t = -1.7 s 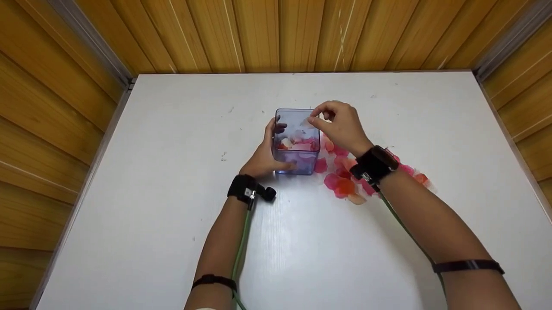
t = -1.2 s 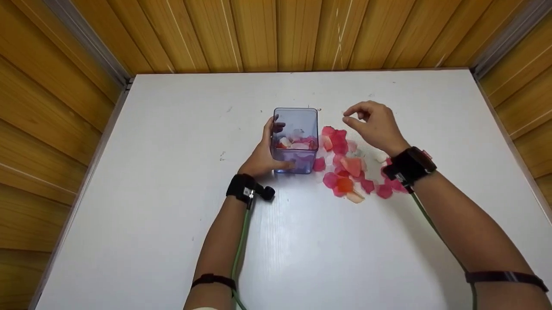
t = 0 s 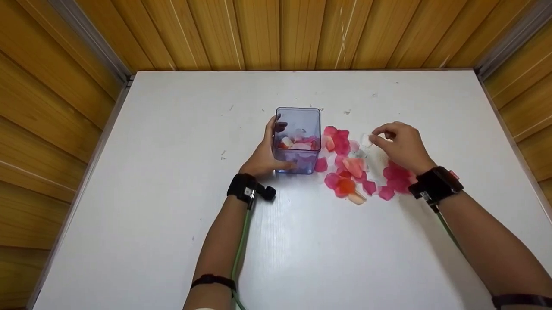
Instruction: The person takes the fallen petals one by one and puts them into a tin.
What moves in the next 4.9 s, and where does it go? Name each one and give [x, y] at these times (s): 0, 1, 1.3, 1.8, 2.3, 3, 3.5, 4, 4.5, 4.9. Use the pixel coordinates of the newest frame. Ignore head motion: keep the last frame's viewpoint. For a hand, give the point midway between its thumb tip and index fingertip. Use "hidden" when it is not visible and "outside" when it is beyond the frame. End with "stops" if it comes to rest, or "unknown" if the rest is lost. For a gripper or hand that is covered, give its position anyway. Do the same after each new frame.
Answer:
white petal: [366, 142] [309, 142] [309, 142] [309, 142] [309, 142] [309, 142] [309, 142] hidden hidden hidden
coral pink petal: hidden hidden hidden [396, 161] [392, 157] [332, 124] [308, 126] hidden hidden hidden
right hand: [375, 140] [335, 123] [372, 135] [409, 161] [399, 158] [341, 122] [313, 121] [338, 125] [411, 160] [396, 168]

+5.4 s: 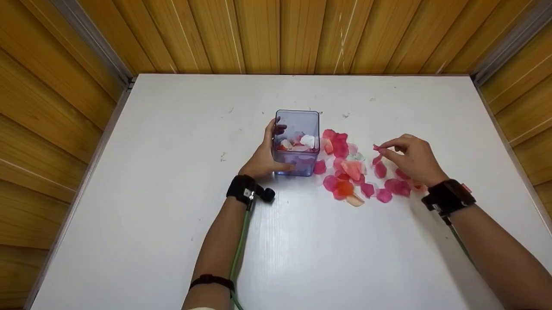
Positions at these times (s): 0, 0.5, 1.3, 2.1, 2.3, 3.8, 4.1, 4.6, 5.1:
magenta petal: [377, 149] [318, 124] [298, 144] stops
deep pink petal: [341, 151] [341, 151] [341, 151] [341, 151] [341, 151] [341, 151] [341, 151] [340, 152] [343, 135]
right hand: [383, 153] [327, 129] [334, 128] [331, 148] [336, 142] [353, 139] [349, 152] [349, 155] [353, 140]

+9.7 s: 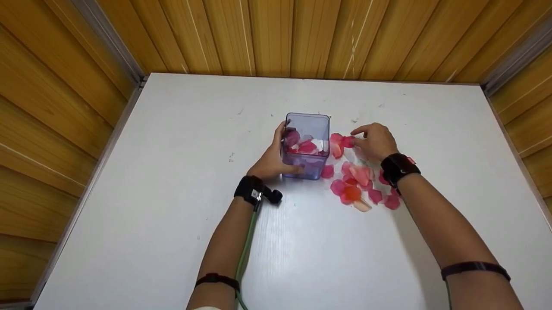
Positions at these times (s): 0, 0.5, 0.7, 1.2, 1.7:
bright pink petal: [348, 141] [354, 144] [364, 139] [352, 138] [338, 144]
rose pink petal: [336, 138] [345, 138] [354, 136] [340, 140] hidden
orange-red petal: [336, 150] [340, 150] [346, 148] [353, 154] [353, 154]
right hand: [357, 141] [364, 144] [371, 140] [359, 141] [348, 147]

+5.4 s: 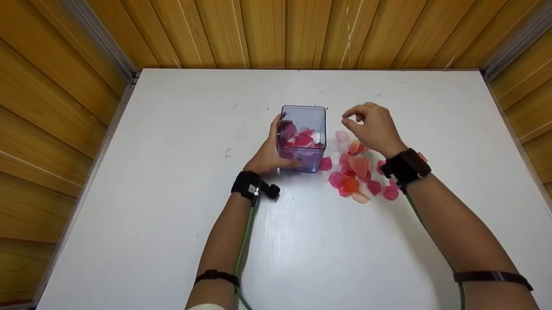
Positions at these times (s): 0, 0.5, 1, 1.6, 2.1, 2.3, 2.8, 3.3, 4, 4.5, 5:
orange-red petal: [355, 147] [353, 150] [355, 148] [328, 122] [303, 131] stops
magenta petal: [381, 168] [381, 168] [381, 168] hidden hidden hidden [386, 168] [381, 163] [316, 123] [302, 139] hidden

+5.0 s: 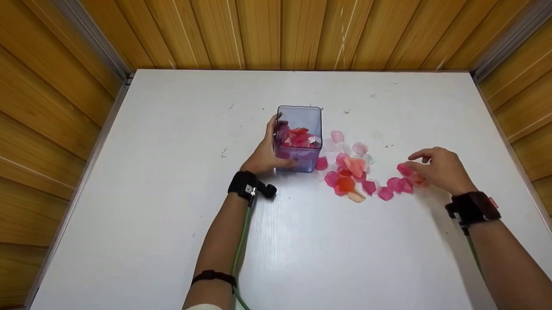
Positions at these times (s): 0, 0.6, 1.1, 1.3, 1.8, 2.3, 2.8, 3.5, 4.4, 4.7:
bright pink petal: [405, 169] [397, 162] [347, 129] [317, 126] [298, 139] hidden hidden hidden hidden hidden
pale white petal: hidden hidden hidden hidden hidden [408, 172] [399, 174] [392, 161] [305, 136] [305, 136]
right hand: [410, 164] [402, 164] [353, 131] [326, 127] [336, 125] [411, 164] [406, 177] [398, 161] [319, 128] [360, 134]

